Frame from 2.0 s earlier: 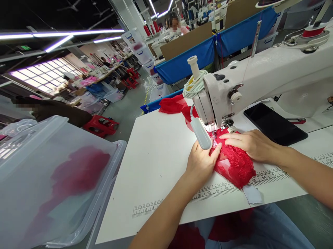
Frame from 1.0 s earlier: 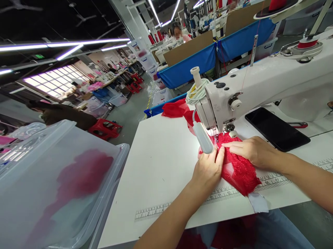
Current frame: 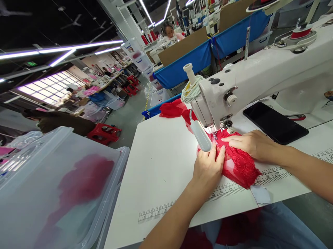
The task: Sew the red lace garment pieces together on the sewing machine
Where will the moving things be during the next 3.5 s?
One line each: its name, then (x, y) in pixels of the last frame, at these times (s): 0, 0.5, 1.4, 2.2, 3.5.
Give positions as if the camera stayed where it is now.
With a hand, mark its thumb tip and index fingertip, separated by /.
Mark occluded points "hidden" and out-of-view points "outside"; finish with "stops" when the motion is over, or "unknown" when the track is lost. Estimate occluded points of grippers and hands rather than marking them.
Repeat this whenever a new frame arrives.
red lace garment piece: (236, 160) (233, 158) (235, 150) (235, 152) (233, 148)
left hand: (215, 156)/(223, 146) (216, 156)/(222, 145) (219, 155)/(222, 152) (217, 156)/(221, 159) (217, 152)/(219, 157)
right hand: (234, 144)/(224, 145) (232, 142)/(231, 147) (245, 133)/(250, 143) (237, 144)/(231, 147) (235, 152)/(234, 156)

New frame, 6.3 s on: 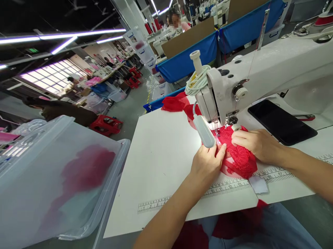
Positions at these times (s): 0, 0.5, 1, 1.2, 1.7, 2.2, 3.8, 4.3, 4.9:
red lace garment piece: (235, 152) (236, 152) (235, 153) (236, 151) (236, 150) (233, 150) (226, 138) (228, 141) (233, 151)
left hand: (214, 152)/(223, 144) (215, 152)/(224, 145) (215, 151)/(223, 144) (215, 152)/(224, 144) (215, 152)/(224, 144) (217, 150)/(225, 147) (223, 146)/(216, 147) (214, 148)/(219, 152) (222, 153)/(224, 151)
right hand: (237, 141)/(243, 149) (237, 141)/(242, 147) (238, 141)/(240, 149) (238, 140)/(245, 149) (238, 139)/(243, 148) (233, 153)/(231, 149) (232, 142)/(233, 146) (234, 151)/(230, 151) (239, 146)/(238, 152)

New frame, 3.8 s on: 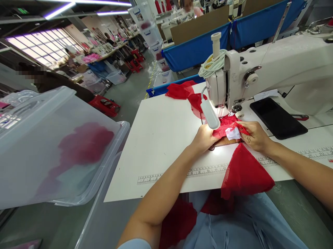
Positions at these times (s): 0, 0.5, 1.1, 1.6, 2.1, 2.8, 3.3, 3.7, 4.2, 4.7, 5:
red lace garment piece: (227, 127) (228, 129) (231, 140) (230, 142) (230, 142) (229, 142) (228, 140) (228, 139) (228, 138) (227, 137) (227, 135)
left hand: (223, 134)/(217, 134) (214, 135)/(218, 139) (221, 140)/(223, 140) (215, 141)/(224, 136) (215, 141)/(223, 137) (215, 140)/(224, 134) (213, 139)/(222, 131) (213, 137)/(221, 131) (213, 137)/(221, 133) (211, 137)/(220, 131) (212, 138)/(223, 132)
right hand: (232, 130)/(232, 135) (234, 137)/(228, 139) (237, 135)/(235, 141) (235, 134)/(227, 133) (237, 137)/(228, 136) (236, 136)/(228, 136) unknown

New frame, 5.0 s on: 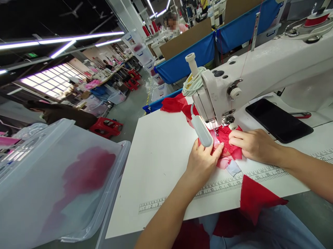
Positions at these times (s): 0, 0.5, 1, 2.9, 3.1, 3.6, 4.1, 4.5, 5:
red lace garment piece: (226, 145) (225, 144) (224, 140) (222, 137) (223, 136) (223, 136) (223, 135) (224, 137) (224, 138)
left hand: (211, 150)/(221, 143) (209, 150)/(220, 143) (218, 150)/(220, 140) (214, 144)/(219, 146) (217, 144)/(220, 150) (222, 143)/(220, 151) (219, 148)/(224, 149) (220, 152)/(225, 149) (237, 169)/(224, 147)
right hand: (246, 142)/(237, 147) (244, 141)/(235, 145) (234, 144)/(229, 141) (235, 139)/(223, 135) (225, 149)/(224, 142) (234, 142)/(228, 141) (228, 146)/(230, 149) (240, 142)/(234, 146) (240, 144)/(237, 146)

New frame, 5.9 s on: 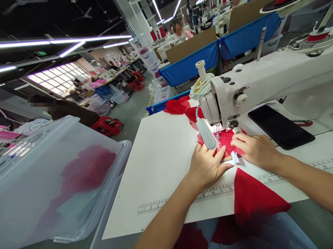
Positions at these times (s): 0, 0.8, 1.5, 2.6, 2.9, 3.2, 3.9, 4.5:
red lace garment piece: (225, 140) (225, 140) (225, 137) (225, 135) (225, 134) (225, 134) (224, 133) (223, 132)
left hand: (233, 165)/(224, 147) (241, 172)/(225, 151) (236, 165)/(222, 144) (237, 166)/(223, 146) (236, 166)/(223, 146) (235, 163)/(222, 144) (233, 167)/(222, 145) (234, 164)/(222, 144)
right hand: (242, 146)/(236, 148) (241, 146)/(236, 148) (239, 140)/(234, 144) (237, 146)/(226, 145) (236, 146)/(226, 144) (232, 147)/(225, 144) (238, 144)/(225, 143) (238, 145)/(224, 141)

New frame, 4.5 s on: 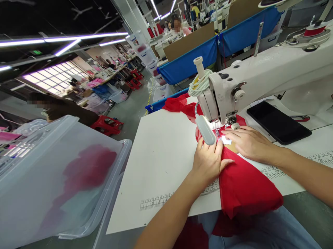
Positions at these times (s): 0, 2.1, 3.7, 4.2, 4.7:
left hand: (233, 160)/(221, 141) (195, 107)/(190, 104) unknown
right hand: (237, 141)/(223, 138) (237, 132)/(224, 128) (243, 135)/(230, 136) (246, 135)/(232, 137) (257, 148)/(252, 149)

